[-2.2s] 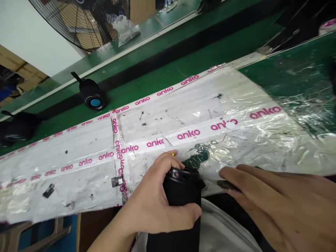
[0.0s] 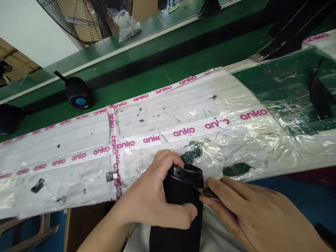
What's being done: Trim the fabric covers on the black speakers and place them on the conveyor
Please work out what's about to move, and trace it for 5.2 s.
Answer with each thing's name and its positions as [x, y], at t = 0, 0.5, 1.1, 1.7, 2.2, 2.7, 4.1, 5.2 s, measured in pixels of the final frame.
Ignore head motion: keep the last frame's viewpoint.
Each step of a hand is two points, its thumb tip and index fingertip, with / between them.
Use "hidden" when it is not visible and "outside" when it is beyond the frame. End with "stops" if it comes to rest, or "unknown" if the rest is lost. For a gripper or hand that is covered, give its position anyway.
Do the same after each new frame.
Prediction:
black fabric-covered speaker: [178, 211] [183, 210] [195, 216] [197, 218] [203, 222] [203, 218] [202, 218] [197, 222]
blue utility knife: [211, 195] [217, 188] [228, 194] [225, 193] [236, 191] [234, 194] [230, 192] [235, 196]
left hand: [189, 211]/[182, 171] [195, 209]/[183, 177] [228, 214]/[200, 165] [220, 211]/[204, 179] [229, 243]/[207, 170] [233, 246]/[203, 187] [231, 250]/[199, 185] [226, 243]/[194, 180]
right hand: [210, 193]/[204, 185] [223, 185]/[213, 196] [244, 196]/[220, 187] [249, 200]/[223, 198] [244, 190]/[235, 193] [258, 201]/[229, 196] [232, 194]/[224, 192] [249, 202]/[227, 191]

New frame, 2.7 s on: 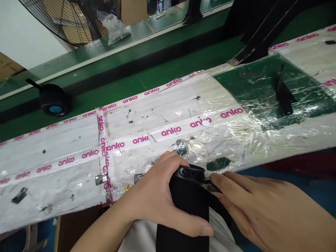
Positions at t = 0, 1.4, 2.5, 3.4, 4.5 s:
black fabric-covered speaker: [185, 211] [184, 211] [180, 216] [171, 206] [170, 202]
blue utility knife: [214, 186] [212, 185] [212, 188] [199, 178] [195, 171]
left hand: [210, 233]/[186, 182] [208, 237]/[182, 181] [204, 231]/[178, 177] [193, 215]/[175, 167] [188, 205]/[170, 166]
right hand: [234, 191]/[209, 188] [213, 187]/[206, 185] [222, 191]/[207, 184] [205, 181]/[197, 177] [207, 170]/[197, 177]

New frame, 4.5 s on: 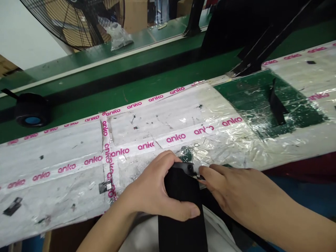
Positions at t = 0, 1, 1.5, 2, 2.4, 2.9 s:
black fabric-covered speaker: [182, 211] [201, 218] [203, 219] [171, 221] [168, 216] [169, 215]
blue utility knife: [202, 178] [242, 212] [228, 205] [214, 198] [205, 194] [203, 194]
left hand: [201, 214]/[179, 174] [219, 238]/[180, 163] [226, 248]/[195, 174] [195, 223]/[179, 174] stops
right hand: [214, 178]/[204, 184] [221, 183]/[221, 180] unknown

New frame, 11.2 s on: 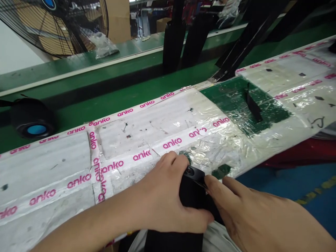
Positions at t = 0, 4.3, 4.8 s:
black fabric-covered speaker: [181, 213] [164, 220] [163, 230]
blue utility knife: [207, 189] [203, 193] [213, 192]
left hand: [213, 222]/[185, 183] [196, 229]/[179, 181] [199, 236]/[182, 182]
right hand: [231, 197]/[204, 187] [234, 206]/[200, 190] unknown

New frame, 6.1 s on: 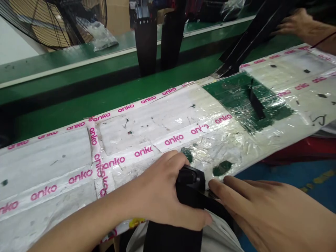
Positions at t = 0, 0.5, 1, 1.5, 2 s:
black fabric-covered speaker: [180, 213] [183, 211] [183, 211] [185, 222] [183, 217]
blue utility knife: [213, 195] [210, 200] [206, 200] [202, 189] [208, 198]
left hand: [216, 227]/[183, 181] [210, 232]/[186, 180] [202, 221]/[185, 182] [208, 218]/[183, 183] [209, 223]/[184, 180]
right hand: [241, 204]/[212, 198] [232, 208]/[206, 196] [212, 202]/[195, 185] [235, 209]/[211, 201] [234, 212]/[205, 194]

